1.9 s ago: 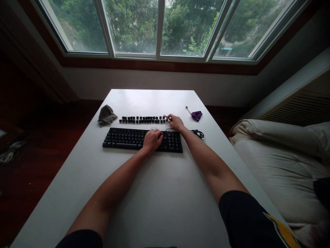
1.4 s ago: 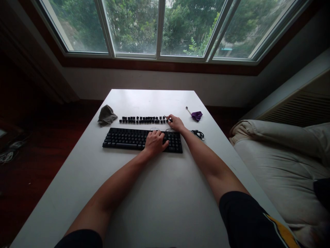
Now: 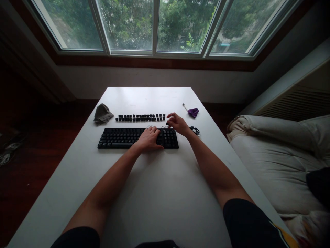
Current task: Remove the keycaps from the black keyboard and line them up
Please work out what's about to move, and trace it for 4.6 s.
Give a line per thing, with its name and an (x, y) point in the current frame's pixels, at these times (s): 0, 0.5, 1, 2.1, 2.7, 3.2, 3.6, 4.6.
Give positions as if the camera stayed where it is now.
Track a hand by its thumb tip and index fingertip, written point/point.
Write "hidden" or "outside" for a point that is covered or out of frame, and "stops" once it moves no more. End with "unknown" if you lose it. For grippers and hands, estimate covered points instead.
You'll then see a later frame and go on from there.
left hand: (163, 148)/(161, 134) (162, 148)/(160, 135) (162, 149)/(163, 131) (163, 142)/(162, 130) (161, 134)/(161, 132) stops
right hand: (168, 122)/(168, 119) (164, 130)/(163, 129) (163, 129)/(165, 127) (167, 125)/(168, 125) (164, 126)/(165, 126) (164, 124)/(166, 126) (165, 123)/(167, 126) (162, 126)/(165, 128)

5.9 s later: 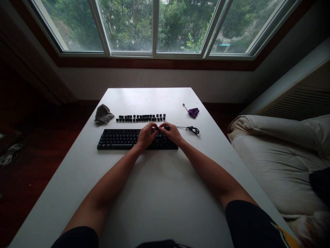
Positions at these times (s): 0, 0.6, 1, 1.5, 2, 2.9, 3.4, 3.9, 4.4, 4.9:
wire keycap puller: (166, 125) (173, 114) (170, 114) (171, 113) (171, 114) (169, 114) (170, 115) (177, 112) (169, 119) (163, 121)
black keycap: (158, 128) (168, 118) stops
left hand: (158, 131)/(157, 128) (159, 135)/(160, 133) (159, 135)/(160, 134) (159, 134)/(160, 133) (159, 134)/(160, 134) (159, 134)/(160, 134) (159, 135)/(160, 134) (159, 135)/(161, 133) (161, 137)/(158, 134) (160, 138)/(157, 134)
right hand: (160, 129)/(160, 128) (170, 118)/(171, 119) (168, 118)/(169, 118) (168, 117)/(169, 117) (169, 117)/(169, 117) (168, 118)/(167, 117) (169, 118)/(168, 117) (175, 111)/(172, 112) (171, 110)/(169, 116) (162, 116)/(166, 118)

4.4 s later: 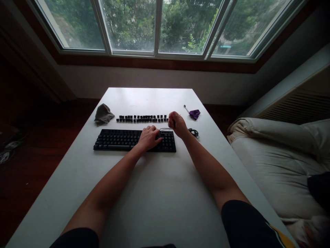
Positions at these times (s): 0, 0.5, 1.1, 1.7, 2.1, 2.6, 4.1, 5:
wire keycap puller: (171, 121) (165, 123) (162, 125) (160, 130) (165, 129) (171, 127) (170, 129) (170, 130)
left hand: (161, 139)/(159, 135) (161, 140)/(158, 136) (160, 140)/(158, 136) (160, 141)/(158, 136) (160, 141)/(157, 136) (160, 140)/(157, 136) (165, 139)/(167, 132) (166, 140)/(168, 138)
right hand: (173, 112)/(171, 118) (164, 118)/(167, 120) (163, 116)/(164, 121) (160, 123)/(160, 128) (167, 119)/(167, 127) (176, 113)/(176, 121) (176, 117)/(173, 125) (177, 118)/(173, 124)

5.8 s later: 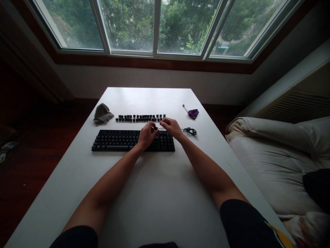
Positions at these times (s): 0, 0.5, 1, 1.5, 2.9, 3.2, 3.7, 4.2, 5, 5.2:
wire keycap puller: (163, 127) (163, 127) (177, 122) (176, 122) (166, 123) (163, 126) (167, 129) stops
black keycap: (156, 128) (157, 127) (170, 118) (169, 119) hidden (169, 119) stops
left hand: (158, 131)/(156, 128) (158, 131)/(157, 128) (159, 135)/(159, 134) (159, 135)/(159, 134) (160, 135)/(160, 134) (160, 135)/(160, 134) (162, 138)/(164, 131) (163, 139)/(166, 134) (165, 135)/(165, 133) (165, 136)/(165, 135)
right hand: (160, 123)/(162, 125) (159, 126)/(160, 127) (171, 118)/(172, 119) (170, 118)/(171, 118) (166, 115)/(169, 123) (162, 120)/(166, 127) (167, 119)/(169, 129) (167, 120)/(169, 130) (177, 113)/(174, 126) (176, 114)/(173, 126)

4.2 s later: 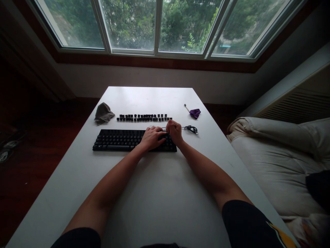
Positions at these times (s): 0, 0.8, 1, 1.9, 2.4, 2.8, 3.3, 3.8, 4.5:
wire keycap puller: (169, 130) (171, 128) (170, 128) (173, 128) (173, 128) (173, 129) (167, 127) (168, 130) (184, 117)
black keycap: hidden (168, 134) (168, 134) (170, 133) (170, 133) (169, 134) (158, 127) (160, 128) (176, 114)
left hand: (165, 140)/(167, 134) (167, 135)/(166, 133) (167, 136)/(167, 135) (167, 138)/(170, 132) (167, 138)/(171, 136) (169, 138)/(172, 136) (159, 128)/(159, 125) (161, 129)/(160, 127) (163, 136)/(164, 134)
right hand: (170, 120)/(171, 131) (180, 113)/(176, 126) (179, 114)/(176, 127) (185, 113)/(178, 124) (182, 115)/(177, 125) (179, 115)/(176, 125) (164, 121)/(166, 126) (160, 127)/(162, 129) (176, 115)/(180, 115)

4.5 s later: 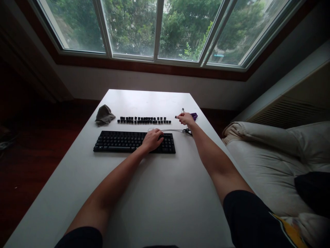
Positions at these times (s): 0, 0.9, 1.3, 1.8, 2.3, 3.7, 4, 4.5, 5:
wire keycap puller: (183, 121) (180, 125) (178, 126) (178, 120) (176, 122) (173, 132) (177, 127) (185, 123) (191, 139)
black keycap: hidden hidden hidden hidden hidden (172, 139) (174, 139) (188, 142) (187, 141)
right hand: (175, 118)/(179, 118) (174, 123)/(175, 122) (174, 123)/(174, 121) (174, 113)/(173, 115) (177, 113)/(178, 119) (174, 122)/(174, 132) (183, 117)/(181, 127) (185, 111)/(186, 119) (188, 143)/(186, 138)

